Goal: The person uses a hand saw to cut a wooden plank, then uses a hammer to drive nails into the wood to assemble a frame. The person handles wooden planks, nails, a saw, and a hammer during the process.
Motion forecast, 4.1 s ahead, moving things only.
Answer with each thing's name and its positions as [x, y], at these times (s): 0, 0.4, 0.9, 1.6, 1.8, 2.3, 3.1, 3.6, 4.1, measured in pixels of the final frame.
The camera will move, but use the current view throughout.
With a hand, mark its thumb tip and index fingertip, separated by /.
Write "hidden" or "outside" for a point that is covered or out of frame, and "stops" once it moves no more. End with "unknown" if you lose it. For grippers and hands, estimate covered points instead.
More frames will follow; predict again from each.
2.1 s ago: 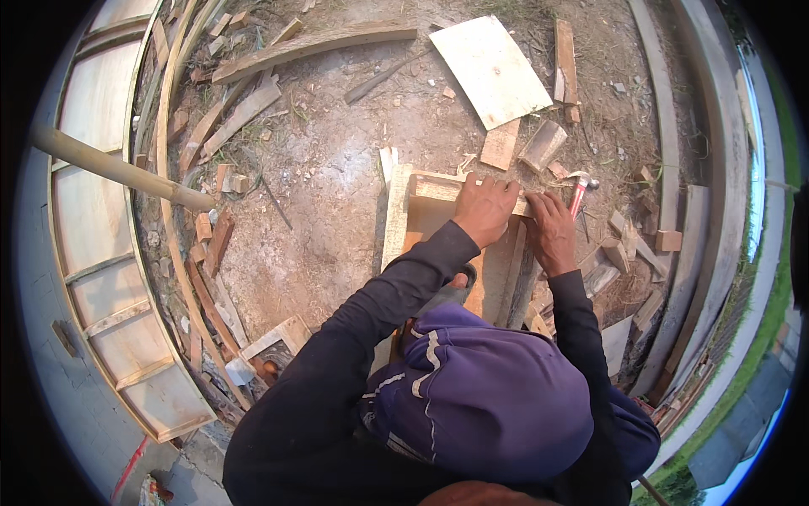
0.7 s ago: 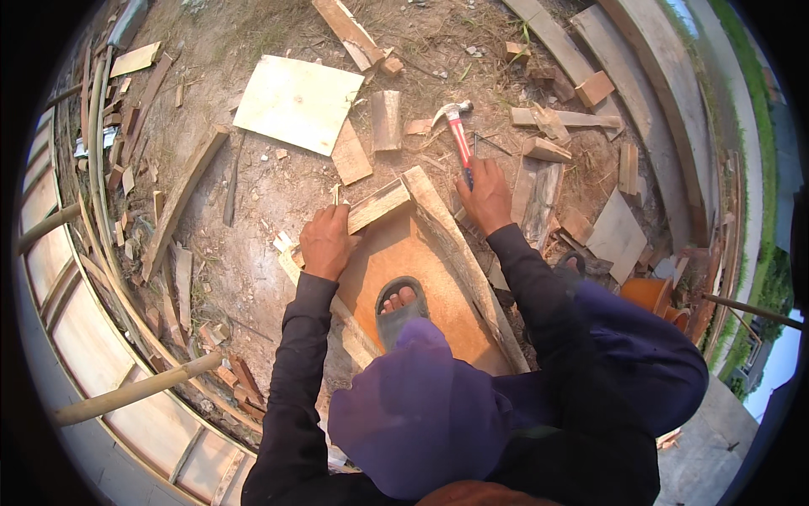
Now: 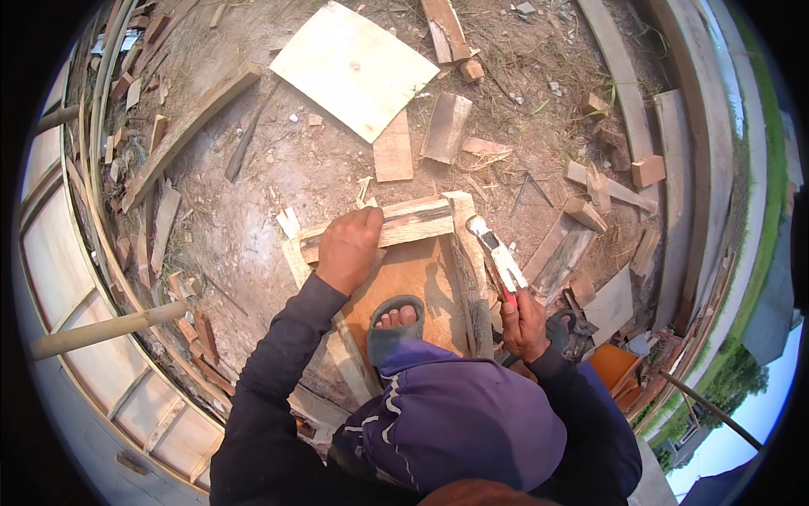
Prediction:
red-handled claw hammer: [503, 272] [472, 261] [470, 262] [468, 258] [469, 249] [474, 251] [469, 268] [473, 251] [578, 205]
short pale wooden plank: [379, 228] [380, 225] [381, 231] [383, 231] [385, 226] [391, 222] [383, 236] [389, 227] [382, 210]
left hand: [378, 244]/[375, 224] [379, 239]/[376, 220] [378, 238]/[379, 215] [379, 232]/[378, 223] [381, 224]/[382, 213] [401, 233]/[384, 214] [398, 238]/[378, 222] [398, 232]/[388, 214] [388, 225]/[377, 206]
right hand: [503, 302]/[505, 297] [479, 300]/[484, 297] [472, 301]/[476, 302] [472, 295]/[478, 300] [479, 286]/[483, 293] [479, 284]/[478, 290] [470, 300]/[475, 303] [481, 287]/[488, 292] [571, 228]/[580, 221]

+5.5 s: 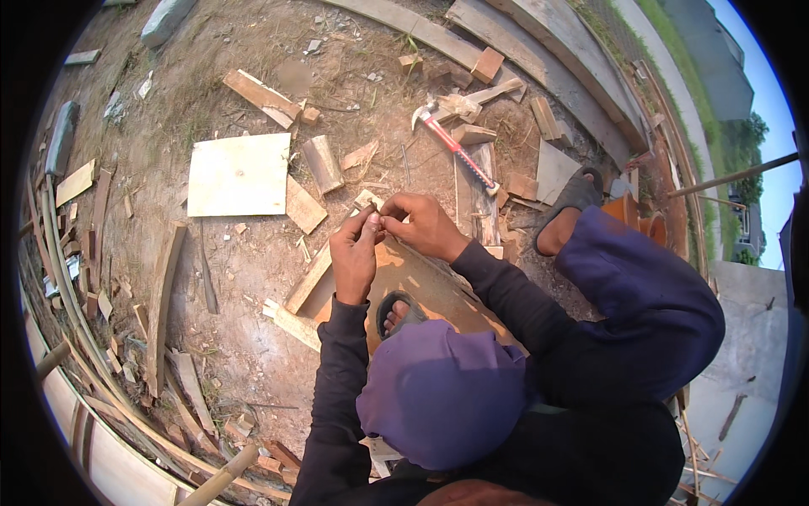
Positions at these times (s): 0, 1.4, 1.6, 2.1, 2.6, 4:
red-handled claw hammer: [455, 148] [459, 137] [503, 159] [534, 172] [514, 178] [464, 155]
long steel nail: [378, 220] [368, 172] [364, 169] [363, 169] [360, 168] [372, 173]
left hand: [371, 218]/[373, 210] [369, 177]/[371, 180] [366, 174]/[369, 178] [367, 176]/[366, 178] [365, 174]/[366, 176] [373, 178]/[374, 185]
right hand: [387, 220]/[387, 209] [478, 167]/[475, 153] [532, 180]/[525, 164] [521, 196]/[529, 199] [492, 202]/[502, 204] [475, 187]/[468, 203]

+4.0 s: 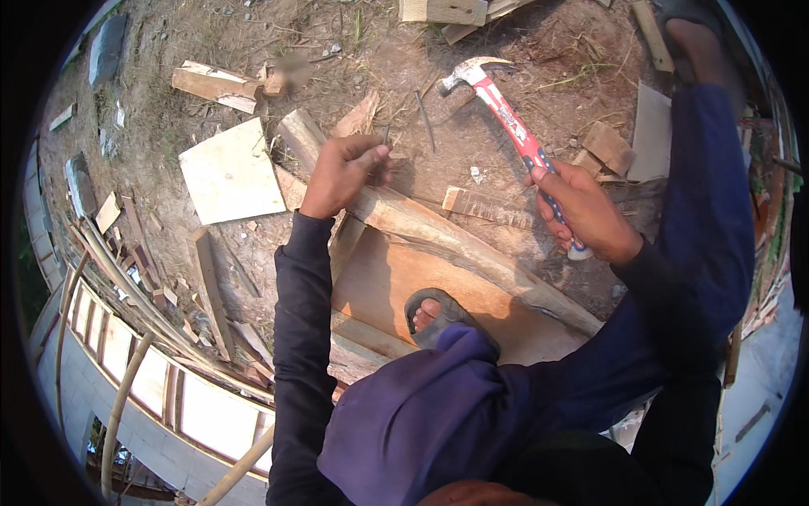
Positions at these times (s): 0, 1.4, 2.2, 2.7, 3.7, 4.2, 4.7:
red-handled claw hammer: [513, 129] [480, 142] [522, 59] [450, 75] [504, 109] [495, 116] [551, 95]
left hand: [385, 147]/[392, 151] [391, 153]/[395, 160] [392, 149]/[396, 151] [388, 154]/[394, 153] [392, 157]/[397, 160] [389, 156]/[395, 159] [392, 155]/[394, 167]
right hand: [536, 169]/[526, 186] [518, 169]/[526, 204] [530, 80]/[522, 115] [491, 97]/[494, 133] [537, 132]/[534, 164] [536, 131]/[538, 164] [557, 122]/[550, 156]

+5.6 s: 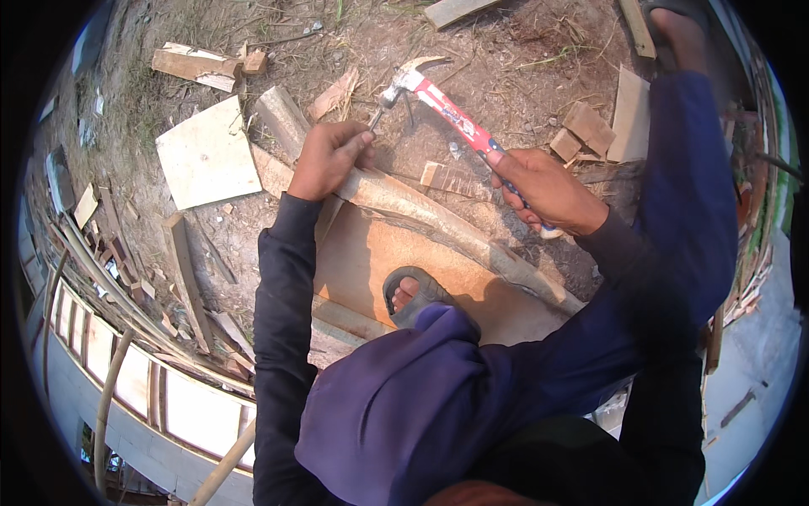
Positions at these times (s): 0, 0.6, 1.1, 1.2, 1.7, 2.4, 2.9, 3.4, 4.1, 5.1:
red-handled claw hammer: [460, 123] [579, 73] [459, 137] [512, 95] [645, 73] [495, 129] [478, 152] [459, 171] [501, 87] [541, 91]
short pale wooden plank: [326, 220] [326, 220] [313, 234] [311, 234] [312, 234] [298, 258] [306, 248] stops
long steel nail: [375, 119] [376, 135] stops
left hand: [370, 136]/[373, 141] [337, 218]/[299, 191] [334, 233]/[308, 215] [335, 232]/[309, 214] [338, 229]/[312, 214] [347, 224]/[321, 214] [350, 226]/[320, 218] [341, 227]/[319, 218] stops
right hand: [504, 137]/[507, 171] [546, 104]/[532, 131] [508, 141]/[505, 174] [541, 117]/[533, 149] [615, 85]/[595, 101] [503, 166]/[509, 191] [509, 191]/[514, 196] [496, 206]/[509, 210] [516, 136]/[517, 169] [578, 111]/[572, 143]

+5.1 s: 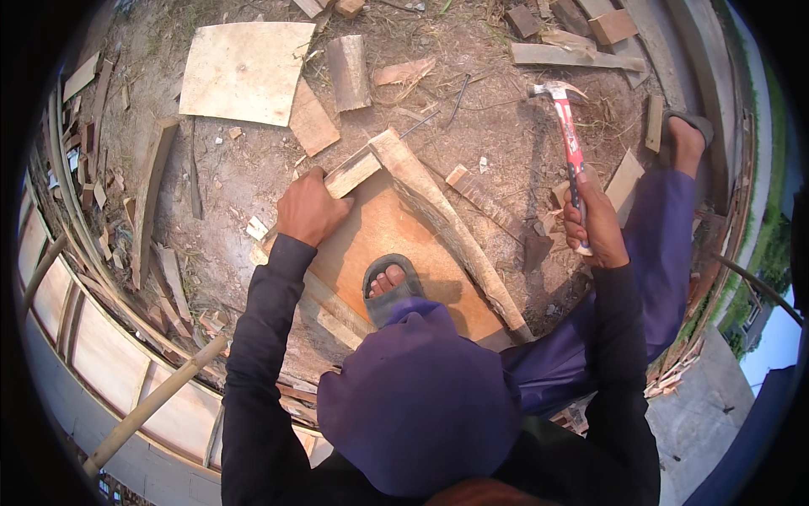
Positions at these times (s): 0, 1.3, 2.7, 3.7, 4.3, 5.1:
red-handled claw hammer: [571, 144] [661, 161] [486, 162] [715, 215] [578, 169] [591, 167]
right hand: [594, 169]/[580, 191] [645, 171]/[631, 176] [605, 176]/[591, 189] [666, 182]/[654, 189] [623, 194]/[609, 209] [615, 194]/[602, 200]

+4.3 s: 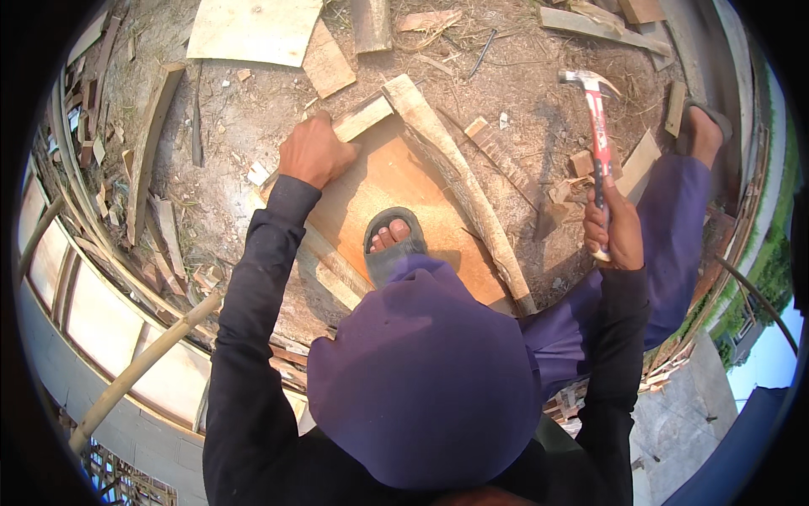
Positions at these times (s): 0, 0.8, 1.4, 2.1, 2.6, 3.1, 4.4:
red-handled claw hammer: [599, 139] [621, 140] [484, 138] [658, 166] [688, 179] [570, 109] [548, 90]
short pale wooden plank: [334, 137] [321, 140] [316, 140] [317, 141] [317, 143] [312, 146] [317, 155]
left hand: [350, 144]/[324, 130] [346, 146]/[321, 131] [340, 148]/[314, 132] [342, 147]/[317, 132] [337, 150]/[314, 134] [335, 151]/[315, 136] [381, 146]/[359, 120]
right hand: [644, 169]/[630, 182] [635, 169]/[621, 174] [600, 146]/[588, 156] [647, 164]/[633, 164] [671, 177]/[655, 183] [536, 152]/[513, 180] [492, 69]/[484, 61]

